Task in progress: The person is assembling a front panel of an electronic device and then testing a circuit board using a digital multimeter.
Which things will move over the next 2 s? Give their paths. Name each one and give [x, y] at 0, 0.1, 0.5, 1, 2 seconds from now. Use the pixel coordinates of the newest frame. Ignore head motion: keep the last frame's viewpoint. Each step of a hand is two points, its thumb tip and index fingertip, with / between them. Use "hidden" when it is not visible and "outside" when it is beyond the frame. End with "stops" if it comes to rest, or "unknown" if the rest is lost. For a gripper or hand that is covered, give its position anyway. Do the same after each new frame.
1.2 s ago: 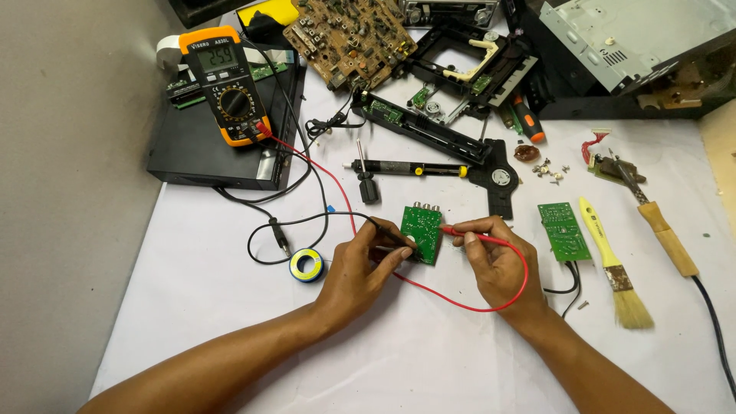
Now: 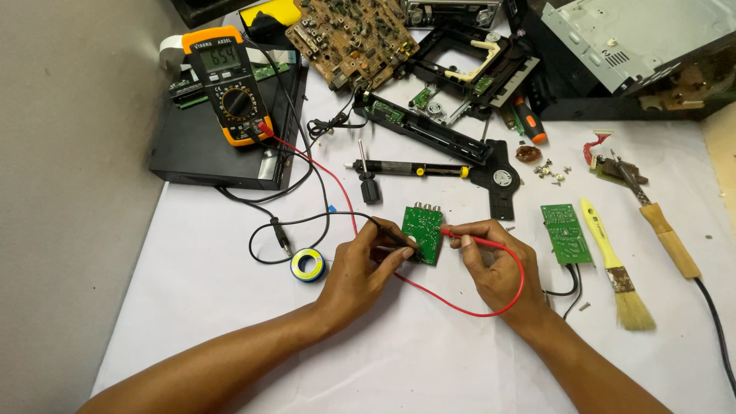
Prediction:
red multimeter probe: [462, 236] [462, 236] [462, 236] [464, 235] [444, 226]
right hand: [463, 236]/[452, 233] [463, 236]/[452, 233] [464, 235]/[452, 234] [459, 236]/[452, 233] [436, 228]/[435, 224]

